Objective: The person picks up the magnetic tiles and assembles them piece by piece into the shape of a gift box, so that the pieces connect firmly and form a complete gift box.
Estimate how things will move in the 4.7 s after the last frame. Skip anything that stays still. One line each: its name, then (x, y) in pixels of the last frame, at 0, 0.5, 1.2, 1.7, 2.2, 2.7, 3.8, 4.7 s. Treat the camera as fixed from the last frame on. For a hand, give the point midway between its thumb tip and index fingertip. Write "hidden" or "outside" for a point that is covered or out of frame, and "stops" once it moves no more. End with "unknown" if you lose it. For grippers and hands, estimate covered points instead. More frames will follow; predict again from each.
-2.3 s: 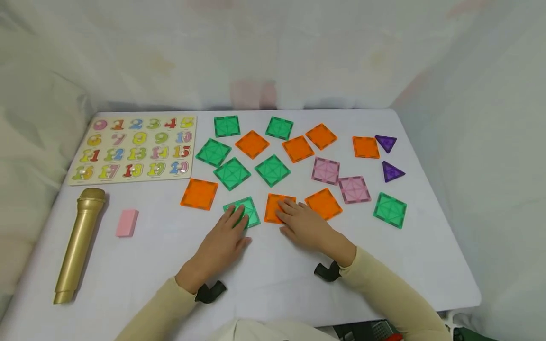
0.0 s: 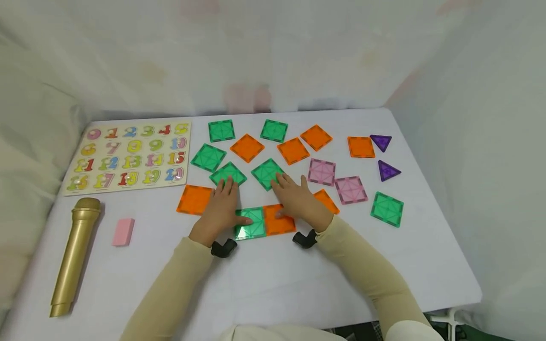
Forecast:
green square magnetic tile: (228, 177) (246, 193) stops
green square magnetic tile: (269, 173) (274, 190) stops
orange square magnetic tile: (195, 200) (195, 200) (195, 198) (208, 197) (220, 197) (223, 196) (227, 187) (227, 187)
orange square magnetic tile: (324, 203) (324, 203) (317, 205) (311, 195) (303, 188) stops
orange square magnetic tile: (247, 148) (247, 148) (247, 148) (247, 148) (247, 148) (247, 148) (251, 145) (228, 210)
orange square magnetic tile: (293, 151) (293, 151) (293, 151) (293, 151) (293, 151) (293, 151) (293, 151) (280, 153)
left hand: (237, 201) (245, 213) (220, 203) (203, 209) (218, 210) (226, 203) (244, 153) (221, 214)
right hand: (266, 199) (269, 212) (302, 209) (307, 209) (293, 201) (335, 184) (316, 175) (271, 142)

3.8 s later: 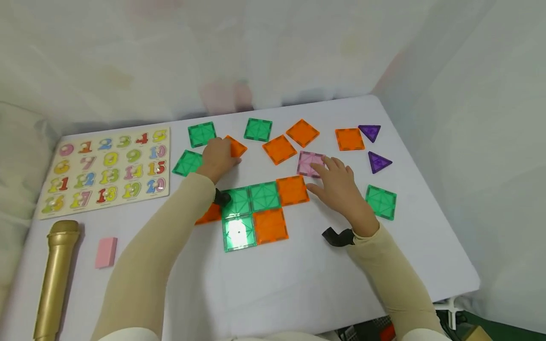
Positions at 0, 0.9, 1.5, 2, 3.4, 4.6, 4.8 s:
orange square magnetic tile: (234, 148) (213, 219) (205, 236) (207, 235) (206, 236) stops
orange square magnetic tile: (279, 150) (266, 153) (291, 221) (291, 218) (291, 218) (295, 220) (295, 220)
green square magnetic tile: (188, 164) (188, 164) (188, 164) (188, 164) (188, 164) (220, 173) (226, 175)
green square magnetic tile: (258, 130) (258, 130) (258, 130) (258, 130) (258, 130) (255, 141) (257, 159)
left hand: (227, 156) (207, 224) (200, 247) (205, 243) (208, 242) (228, 178) (233, 187)
right hand: (303, 175) (255, 142) (281, 226) (281, 222) (286, 226) (248, 162) (255, 183)

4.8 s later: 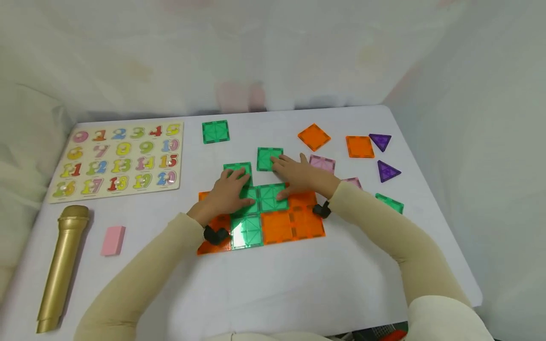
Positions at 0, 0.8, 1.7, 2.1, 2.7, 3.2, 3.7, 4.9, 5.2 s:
green square magnetic tile: (270, 159) (271, 174) stops
orange square magnetic tile: (314, 136) (314, 136) (314, 139) (293, 195) (277, 241) (246, 272) (248, 268) stops
green square magnetic tile: (392, 204) (392, 204) (392, 204) (392, 204) (392, 204) (386, 208) (378, 235) (280, 261) (281, 262)
left hand: (244, 186) (247, 193) (247, 195) (247, 195) (272, 233) (236, 271) (234, 271) (240, 266) (240, 265)
right hand: (267, 183) (268, 192) (304, 137) (280, 196) (268, 242) (371, 214) (371, 246) (269, 274) (267, 273)

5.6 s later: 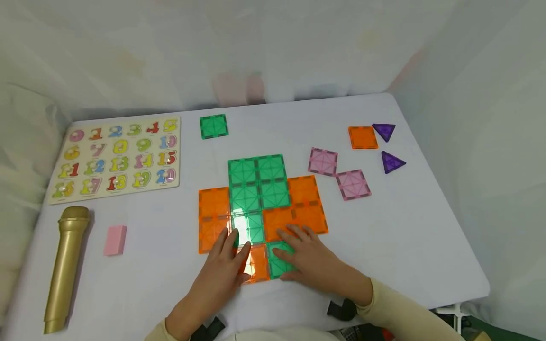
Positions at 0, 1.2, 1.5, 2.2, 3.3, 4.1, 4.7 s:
orange square magnetic tile: (214, 202) (211, 204) (210, 205) (198, 183) (209, 175) stops
orange square magnetic tile: (304, 189) (304, 189) (304, 189) (304, 189) hidden (287, 172) (276, 169)
orange square magnetic tile: (212, 232) (216, 234) (213, 236) (201, 213) (211, 205) stops
orange square magnetic tile: (311, 219) (311, 219) (311, 219) (311, 219) (311, 219) (290, 198) (283, 193)
green square magnetic tile: (242, 171) (242, 171) (242, 171) (227, 157) (224, 161) stops
green square magnetic tile: (271, 168) (269, 169) (267, 171) (252, 155) (247, 158) (254, 153) (254, 153)
orange square magnetic tile: (253, 263) (238, 240) stops
green square magnetic tile: (283, 260) (270, 234) stops
left hand: (244, 263) (206, 223) (194, 221) (191, 200) (217, 201) (212, 198) (212, 198)
right hand: (272, 260) (273, 169) (255, 180) (241, 162) (232, 157) (283, 192) (275, 183)

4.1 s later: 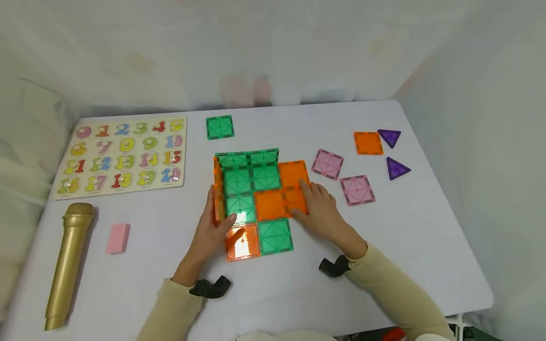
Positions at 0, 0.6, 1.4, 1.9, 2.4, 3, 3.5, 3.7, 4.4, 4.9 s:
orange square magnetic tile: (294, 174) (287, 169) (278, 164) stops
orange square magnetic tile: (297, 201) (291, 195) (285, 190) stops
orange square magnetic tile: (242, 242) (242, 242) (242, 242) (243, 240) (241, 228) (239, 214) stops
green square magnetic tile: (275, 237) (275, 237) (275, 237) (275, 234) (275, 222) (273, 209) stops
pink square magnetic tile: (328, 164) (328, 164) (328, 164) (328, 164) (328, 164) (328, 164) (325, 163) (323, 160) (228, 159) (229, 159)
left hand: (217, 199) (217, 199) (215, 241) (218, 234) (218, 226) (214, 207) (212, 203) stops
right hand: (289, 194) (282, 185) (288, 232) (285, 226) (286, 211) (291, 190) (317, 164) (315, 159) (217, 162) (216, 163)

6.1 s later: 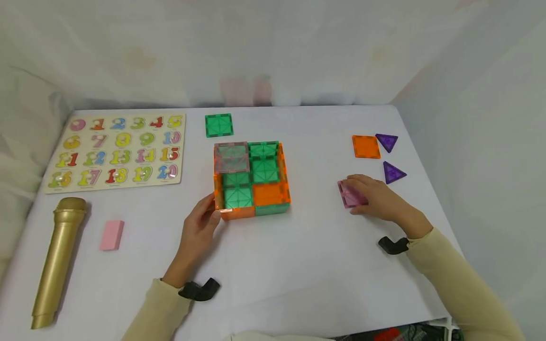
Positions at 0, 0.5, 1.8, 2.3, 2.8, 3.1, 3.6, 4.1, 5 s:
orange square magnetic tile: (366, 147) (366, 147) (362, 144) (313, 133) (264, 156) stops
pink square magnetic tile: (352, 193) (352, 192) (352, 193) (352, 193) (353, 193) (353, 193) (354, 193) (343, 188) (268, 187)
right hand: (342, 197) (341, 195) (353, 145) (301, 139) (249, 161) (256, 158) (345, 197) (335, 188) (257, 189)

